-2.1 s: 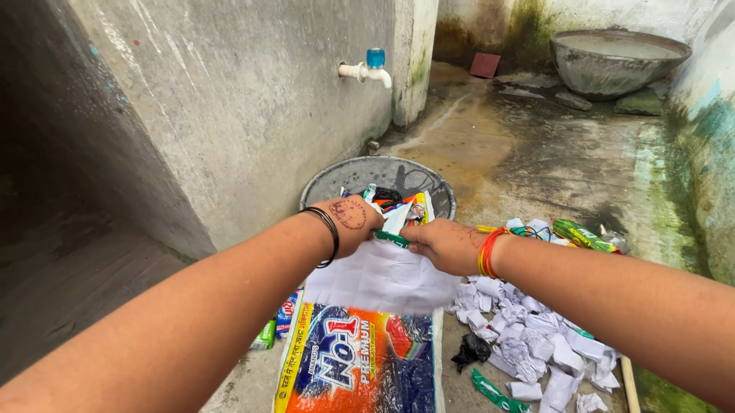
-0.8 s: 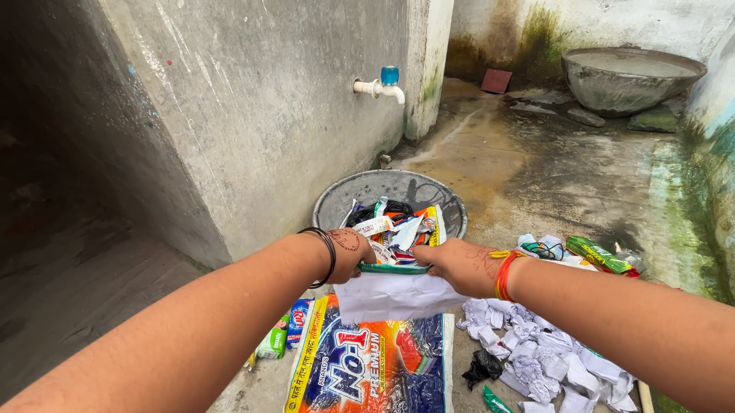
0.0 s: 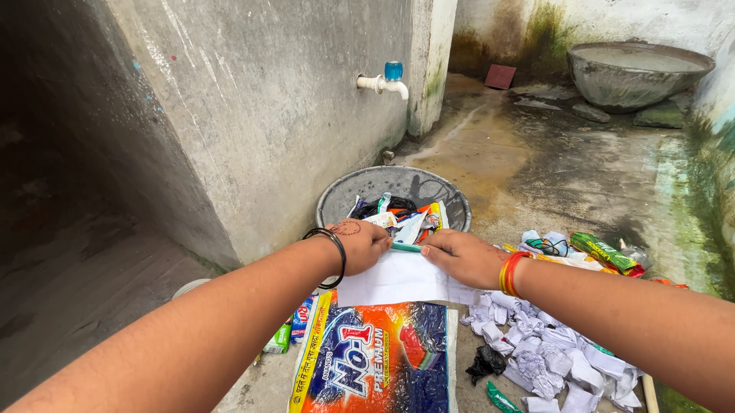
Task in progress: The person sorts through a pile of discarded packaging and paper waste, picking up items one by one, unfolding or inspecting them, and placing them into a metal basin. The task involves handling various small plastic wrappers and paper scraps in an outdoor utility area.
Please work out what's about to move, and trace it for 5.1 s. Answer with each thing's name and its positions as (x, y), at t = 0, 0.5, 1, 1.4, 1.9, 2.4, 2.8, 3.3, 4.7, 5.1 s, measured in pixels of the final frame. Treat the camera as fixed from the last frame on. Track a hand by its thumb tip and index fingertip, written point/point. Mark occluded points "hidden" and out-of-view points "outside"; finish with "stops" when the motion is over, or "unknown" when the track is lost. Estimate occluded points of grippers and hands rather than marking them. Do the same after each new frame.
white paper sheet with green border: (402, 273) (404, 277) (407, 273) (405, 269) (398, 270) (401, 264) (399, 256) (409, 256) (359, 206) (371, 194)
left hand: (390, 247)/(388, 246) (390, 275)/(399, 258) (376, 265)/(395, 255) (399, 253)/(388, 248) (365, 275)/(376, 271) (394, 263)/(376, 260) (373, 256)/(375, 253) (398, 265)/(380, 252) (385, 192)/(371, 225) (385, 207)/(388, 227)
right hand: (424, 252)/(423, 253) (421, 276)/(421, 263) (438, 265)/(428, 256) (414, 259)/(423, 255) (440, 274)/(420, 265) (410, 266)/(413, 262) (431, 267)/(425, 258) (415, 269)/(416, 258) (406, 228)/(403, 221) (387, 249)/(388, 236)

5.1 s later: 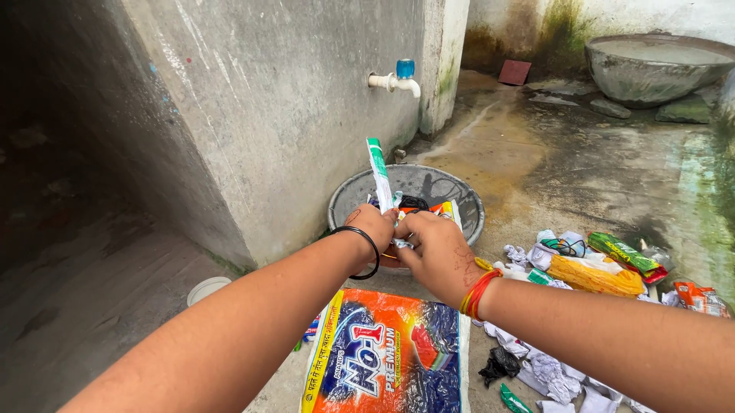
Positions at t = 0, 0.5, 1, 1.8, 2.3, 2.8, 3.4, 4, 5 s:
white paper sheet with green border: (384, 193) (370, 184) (374, 189) (387, 198) (403, 185) (392, 211) (401, 220) (395, 231) (402, 226)
left hand: (398, 206)/(401, 225) (384, 213)/(393, 216) (391, 230)/(402, 233) (398, 236)/(408, 231) (397, 235)/(411, 234) (391, 228)/(404, 236) (402, 240)/(416, 251) (393, 234)/(405, 238) (398, 230)/(410, 234)
right hand: (399, 248)/(401, 235) (399, 227)/(382, 218) (402, 241)/(398, 234) (419, 248)/(408, 241) (409, 245)/(415, 239) (416, 252)/(403, 238) (418, 253)/(418, 245) (414, 256)/(405, 244) (411, 255)/(405, 237)

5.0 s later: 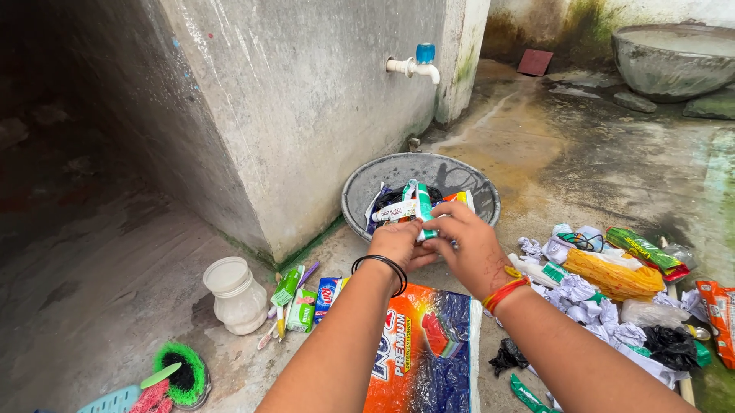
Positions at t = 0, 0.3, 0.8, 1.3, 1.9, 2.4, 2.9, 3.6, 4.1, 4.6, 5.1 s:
white paper sheet with green border: (424, 213) (418, 211) (427, 217) (421, 225) (428, 228) (426, 237) (425, 237) (437, 230) (434, 235) (442, 212) (460, 223)
left hand: (418, 218)/(430, 223) (414, 219)/(422, 219) (419, 217)/(435, 231) (413, 227)/(426, 232) (421, 226)/(433, 229) (423, 239)/(435, 227) (418, 223)/(427, 225) (427, 222)/(435, 217) (430, 218)/(432, 226) (436, 199)/(436, 208) (455, 218)/(449, 218)
right hand: (433, 243)/(428, 224) (434, 237)/(426, 226) (437, 232)/(432, 226) (427, 250)/(423, 229) (440, 239)/(433, 229) (436, 245)/(435, 241) (428, 236)/(434, 229) (436, 237)/(436, 227) (437, 224)/(435, 220) (446, 213)/(428, 216) (454, 225)/(446, 222)

